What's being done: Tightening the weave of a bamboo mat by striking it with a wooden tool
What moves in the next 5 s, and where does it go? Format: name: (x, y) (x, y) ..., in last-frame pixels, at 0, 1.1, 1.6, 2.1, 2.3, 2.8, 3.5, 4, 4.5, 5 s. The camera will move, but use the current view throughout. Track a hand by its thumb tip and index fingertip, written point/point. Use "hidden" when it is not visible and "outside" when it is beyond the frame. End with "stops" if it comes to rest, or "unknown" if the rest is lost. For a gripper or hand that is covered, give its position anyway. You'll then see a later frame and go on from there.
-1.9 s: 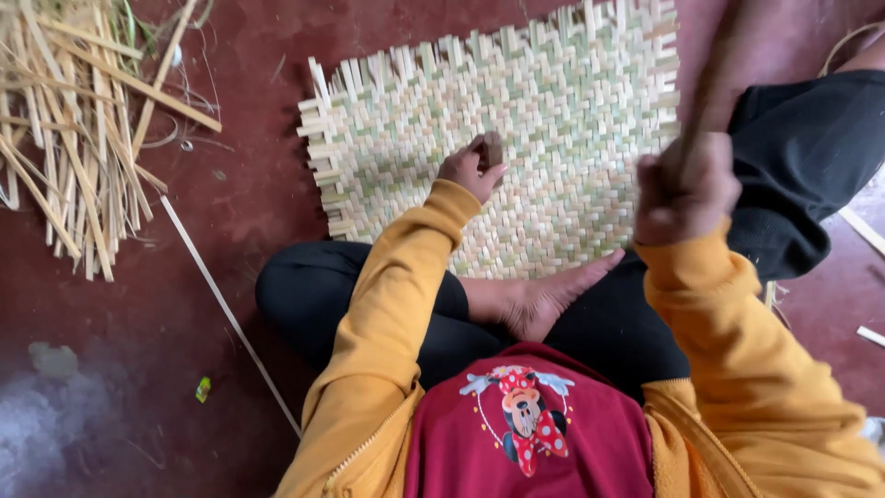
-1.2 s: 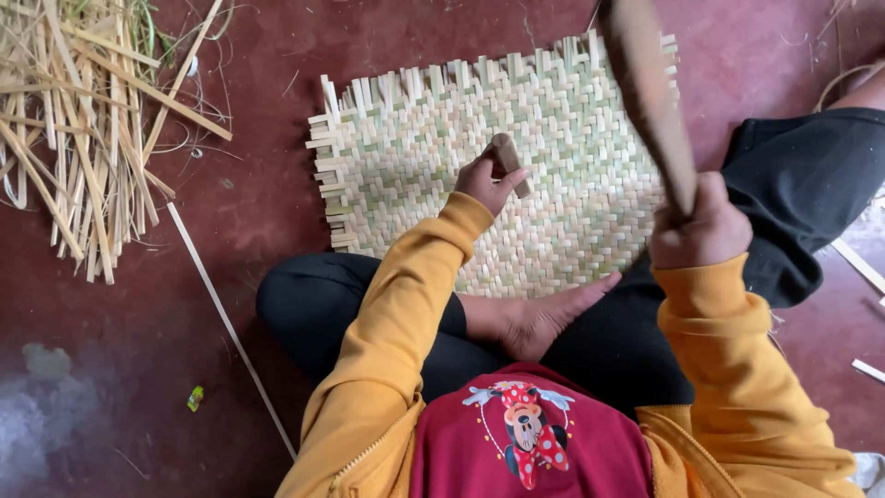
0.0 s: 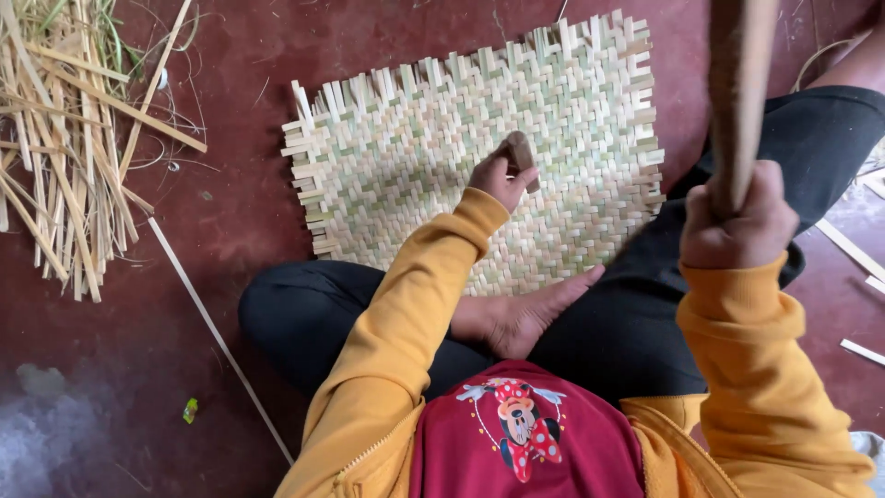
long wooden mallet: (740, 83) (827, 81) (628, 124) outside (800, 55) (750, 84) (698, 100) outside (690, 100) outside
short wooden chisel peg: (523, 160) (565, 152) (576, 149) (596, 144) (600, 142) (607, 139) (625, 139) (625, 125) (630, 129) (619, 131)
left hand: (533, 172)/(523, 158) (573, 170)/(562, 141) (578, 164)/(573, 135) (598, 163)/(594, 137) (602, 159)/(595, 130) (613, 161)/(607, 138) (628, 159)/(623, 126) (632, 148)/(620, 107) (630, 152)/(626, 125) (623, 156)/(618, 121)
right hand: (715, 191)/(725, 187) (792, 194)/(808, 185) (688, 200)/(704, 199) (865, 186)/(884, 184) (771, 186)/(775, 182) (767, 210)/(791, 203) (756, 192)/(779, 184) outside (771, 176)/(794, 177) (876, 177)/outside

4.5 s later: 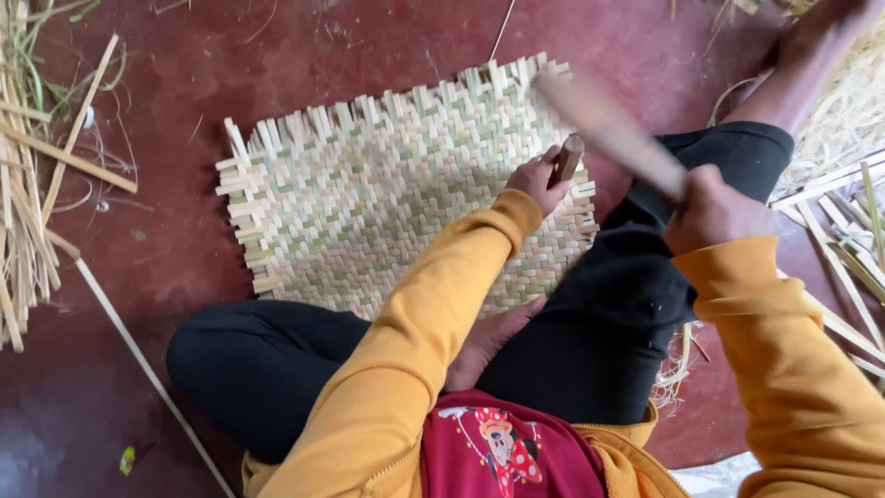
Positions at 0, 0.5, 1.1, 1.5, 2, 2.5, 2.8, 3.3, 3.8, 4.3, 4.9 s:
long wooden mallet: (613, 136) (766, 91) (692, 85) (795, 78) (578, 144) (680, 85) (547, 146) (605, 89) (548, 123) (541, 104) (504, 120)
short wooden chisel peg: (566, 160) (556, 162) (550, 162) (536, 159) (542, 158) (518, 162) (518, 164) (491, 159) (488, 168) (461, 164) (464, 167)
left hand: (568, 181)/(563, 157) (562, 184)/(555, 153) (554, 185)/(549, 165) (539, 183)/(534, 155) (543, 185)/(539, 160) (518, 187)/(514, 161) (515, 188)/(516, 156) (493, 186)/(489, 158) (489, 193)/(482, 163) (465, 191)/(464, 167) (464, 193)/(463, 163)
right hand: (686, 200)/(703, 200) (764, 200)/(774, 189) (712, 195)/(726, 177) (743, 167)/(758, 161) (653, 208)/(661, 200) (681, 173)/(690, 167) (628, 193)/(634, 186) (639, 192)/(646, 183) (607, 190)/(615, 179) (593, 193)/(601, 180) (571, 193)/(575, 183)

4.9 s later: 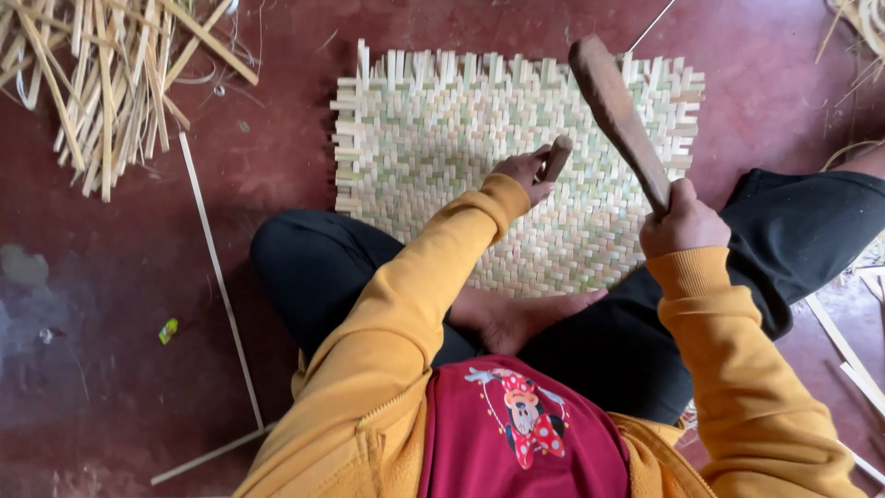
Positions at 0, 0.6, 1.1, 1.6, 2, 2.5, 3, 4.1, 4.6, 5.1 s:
long wooden mallet: (619, 125) (615, 130) (667, 71) (553, 140) (670, 58) (529, 135) (588, 74) (542, 86) (477, 131) (500, 88)
short wooden chisel peg: (555, 160) (509, 148) (523, 152) (521, 155) (495, 149) (495, 152) (467, 146) (457, 140) (449, 144) (413, 141)
left hand: (546, 186)/(554, 157) (524, 166)/(509, 151) (533, 173)/(521, 153) (530, 175)/(523, 154) (504, 171)/(493, 151) (502, 174)/(494, 156) (476, 171)/(465, 148) (468, 166)/(456, 145) (462, 166)/(451, 149) (431, 165)/(416, 147)
right hand: (664, 214)/(672, 206) (606, 215)/(617, 217) (639, 174)/(656, 178) (624, 192)/(628, 192) (650, 161)/(655, 151) (604, 186)/(611, 178) (596, 178)/(603, 168) (584, 182)/(589, 174) (554, 186)/(556, 176) (545, 185)/(551, 175)

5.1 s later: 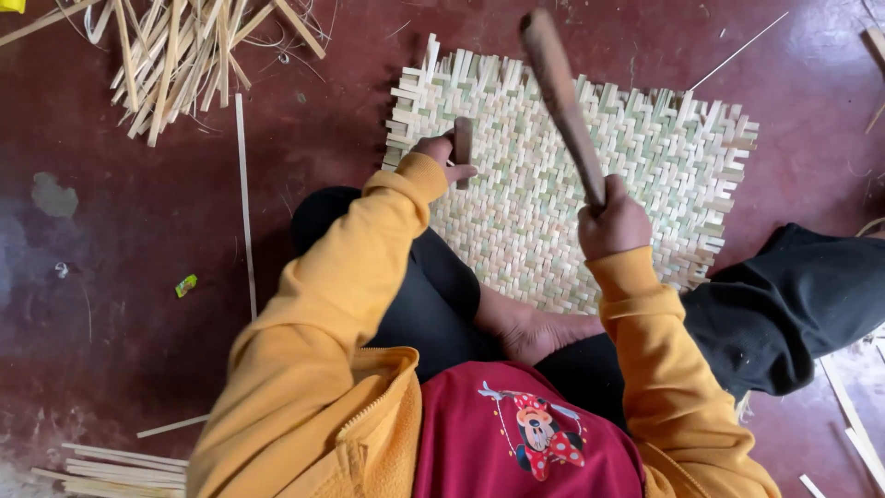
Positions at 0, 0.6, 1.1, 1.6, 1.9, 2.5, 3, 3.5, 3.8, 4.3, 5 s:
long wooden mallet: (563, 108) (646, 69) (509, 148) (619, 66) (492, 125) (565, 67) (465, 144) (613, 58) (476, 89) (603, 65) (517, 111)
short wooden chisel peg: (462, 145) (476, 163) (481, 158) (459, 153) (453, 147) (424, 148) (423, 143) (437, 141) (437, 141) (457, 144) (462, 140)
left hand: (475, 171)/(463, 151) (475, 183)/(471, 164) (486, 182)/(480, 163) (458, 177)/(453, 160) (459, 177)/(451, 154) (435, 178)/(413, 156) (438, 171)/(414, 149) (433, 173)/(431, 146) (447, 182)/(420, 159) (464, 169)/(450, 148) (470, 169)/(459, 155)
right hand: (589, 211)/(596, 202) (607, 179)/(615, 172) (569, 216)/(575, 209) (601, 171)/(607, 160) (552, 201)/(558, 191) (567, 164)/(577, 149) (529, 206)/(536, 195) (582, 126)/(588, 99) (533, 175)/(539, 165) (582, 159)/(595, 143) (564, 197)/(569, 190)

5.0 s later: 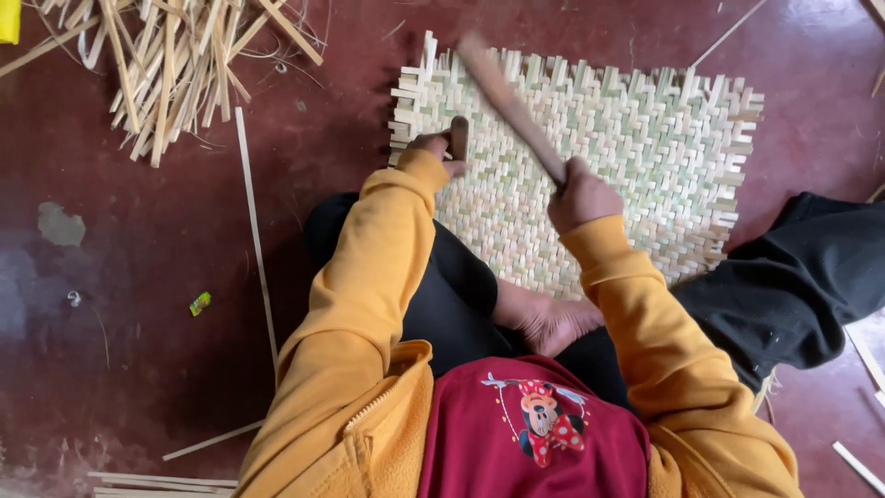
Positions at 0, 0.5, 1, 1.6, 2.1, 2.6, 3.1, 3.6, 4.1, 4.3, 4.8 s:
long wooden mallet: (512, 108) (691, 83) (520, 147) (701, 112) (558, 145) (792, 154) (576, 172) (880, 235) (598, 160) (595, 177) (882, 192)
short wooden chisel peg: (458, 140) (484, 148) (484, 153) (505, 159) (508, 157) (520, 163) (530, 167) (540, 174) (539, 176) (548, 175) (566, 173)
left hand: (467, 169)/(455, 155) (482, 176)/(477, 159) (486, 179)/(478, 164) (507, 180)/(499, 171) (509, 186)/(500, 175) (522, 187)/(513, 174) (530, 191)/(526, 172) (544, 192)/(539, 177) (543, 198)/(533, 182) (554, 196)/(544, 185) (567, 196)/(555, 187)
right hand: (565, 192)/(570, 184) (645, 151)/(657, 141) (583, 215)/(586, 208) (638, 179)/(656, 165) (609, 228)/(615, 222) (724, 197)/(747, 175) (639, 249)/(645, 251) (839, 241)/(849, 239) (640, 247)/(656, 240) (643, 259)/(659, 257) (807, 219)/(837, 217)

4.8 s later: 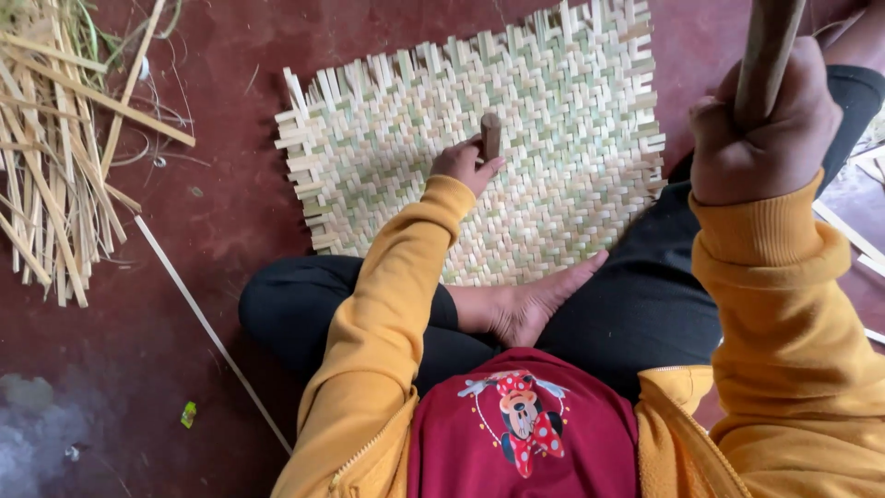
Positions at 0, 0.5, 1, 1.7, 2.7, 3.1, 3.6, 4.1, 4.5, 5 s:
long wooden mallet: (769, 48) (526, 126) (874, 52) (622, 54) (629, 99) (818, 39) (639, 101) (808, 18) (645, 105) (838, 8)
short wooden chisel peg: (489, 138) (490, 141) (523, 134) (521, 122) (553, 127) (583, 116) (589, 119) (602, 111) (601, 125) (632, 102)
left hand: (499, 160)/(486, 155) (498, 161)/(487, 155) (532, 155)/(517, 154) (531, 150)/(515, 148) (568, 149)/(549, 145) (592, 143)/(577, 138) (589, 145)/(586, 128) (602, 138)/(599, 125) (604, 142)/(600, 125) (631, 134)/(629, 114)
right hand: (711, 103)/(734, 92) (604, 185)/(616, 176) (812, 128)/(830, 96) (676, 159)/(692, 147) (691, 177)/(710, 171) (805, 154)/(816, 148) (700, 164)/(733, 163) (832, 143)/(851, 124) (740, 160)/(755, 163) (863, 125)/(877, 113)

